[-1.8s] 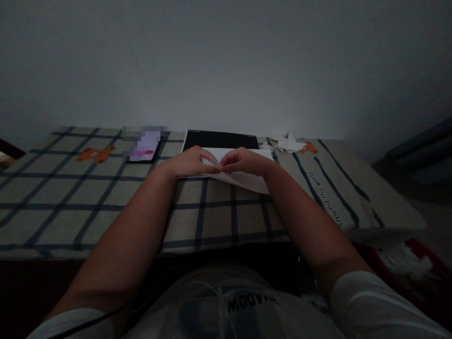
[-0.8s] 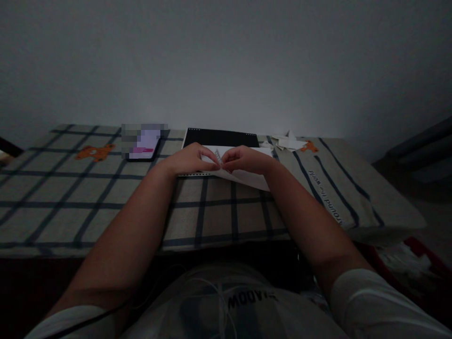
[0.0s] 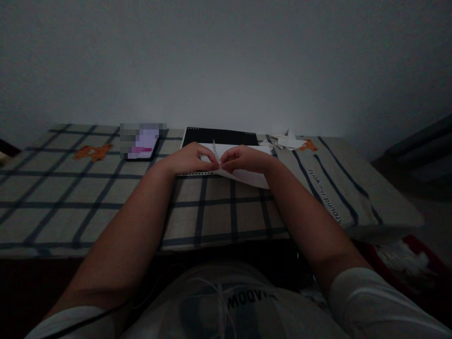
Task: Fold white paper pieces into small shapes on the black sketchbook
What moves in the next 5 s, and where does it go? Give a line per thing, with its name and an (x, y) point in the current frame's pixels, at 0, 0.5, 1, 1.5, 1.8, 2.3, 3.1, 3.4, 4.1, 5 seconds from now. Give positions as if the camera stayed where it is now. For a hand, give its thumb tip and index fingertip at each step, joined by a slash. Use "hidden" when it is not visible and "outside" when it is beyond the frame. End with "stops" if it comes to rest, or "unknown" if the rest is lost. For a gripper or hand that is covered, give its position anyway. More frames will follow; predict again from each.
white paper sheet: (237, 170) (242, 166) (239, 166) (237, 168) (236, 168) (234, 168) (231, 168) (230, 168) (228, 165) (226, 163)
perforated paper strip: (216, 153) (213, 150) (210, 149) (212, 155) (212, 150) (208, 152) (207, 152) (206, 152) (210, 151) (206, 151)
left hand: (217, 169)/(218, 169) (218, 160)/(215, 155) (219, 164)/(219, 164) (218, 167)/(219, 166) (216, 166)/(219, 165) (218, 168)/(216, 166) (219, 168)/(217, 166) stops

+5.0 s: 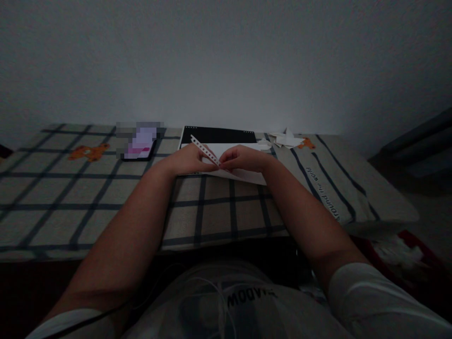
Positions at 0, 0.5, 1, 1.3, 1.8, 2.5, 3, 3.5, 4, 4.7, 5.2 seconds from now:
white paper sheet: (225, 162) (222, 158) (221, 158) (220, 157) stops
perforated paper strip: (205, 150) (204, 148) (204, 148) (204, 147) (202, 148) (202, 143) (200, 148) (201, 145) (200, 147) (195, 150) (193, 151)

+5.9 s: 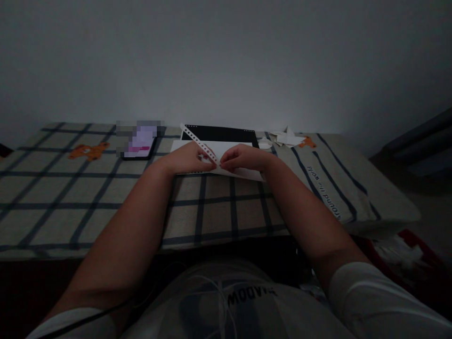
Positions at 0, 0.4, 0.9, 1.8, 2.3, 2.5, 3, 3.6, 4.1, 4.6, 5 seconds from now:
perforated paper strip: (199, 142) (195, 145) (203, 141) (194, 146) (197, 142) (215, 143) (213, 142) (206, 148) (210, 147) (208, 145) (220, 142)

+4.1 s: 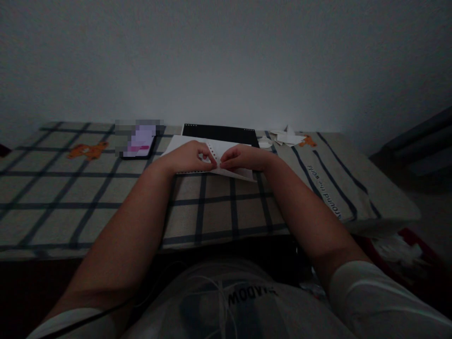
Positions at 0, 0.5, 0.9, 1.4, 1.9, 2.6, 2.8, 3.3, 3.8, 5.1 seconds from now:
white paper sheet: (213, 149) (212, 149) (211, 149) (210, 149) (209, 148) (207, 149) (206, 149) (205, 149) stops
perforated paper strip: (210, 146) (208, 144) (220, 141) (219, 149) (220, 143) (222, 150) (220, 147) stops

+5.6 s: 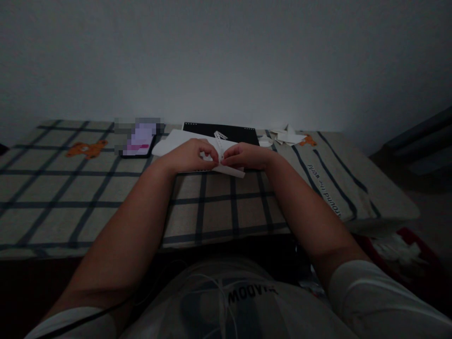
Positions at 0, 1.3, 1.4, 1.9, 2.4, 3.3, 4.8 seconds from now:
perforated paper strip: (218, 139) (224, 142) (221, 139) (220, 137) (209, 142) stops

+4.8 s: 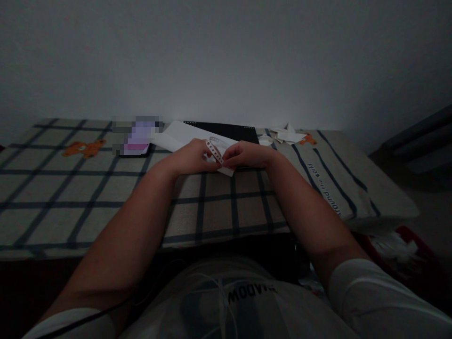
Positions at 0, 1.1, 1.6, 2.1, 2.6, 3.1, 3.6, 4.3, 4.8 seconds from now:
white paper sheet: (194, 142) (193, 140) (192, 140) (192, 139) (192, 140) (191, 138) (190, 138) (200, 138) (198, 152)
perforated paper strip: (210, 143) (223, 151) (225, 150) (226, 149) (224, 155) (224, 158) (224, 156) (237, 125) (234, 121)
left hand: (220, 167)/(224, 164) (218, 166)/(219, 165) (220, 166)/(221, 165) (220, 166)/(220, 165) (221, 167)/(221, 166) (220, 166)/(220, 164) (220, 166)/(219, 166) (232, 156)/(231, 157) (241, 171)/(243, 171)
right hand: (224, 167)/(224, 168) (223, 165)/(228, 167) (224, 164)/(228, 167) (223, 168)/(226, 170) (224, 167)/(225, 168) (225, 166)/(229, 168) (224, 166)/(228, 167) (231, 130)/(237, 131) (231, 129)/(232, 130)

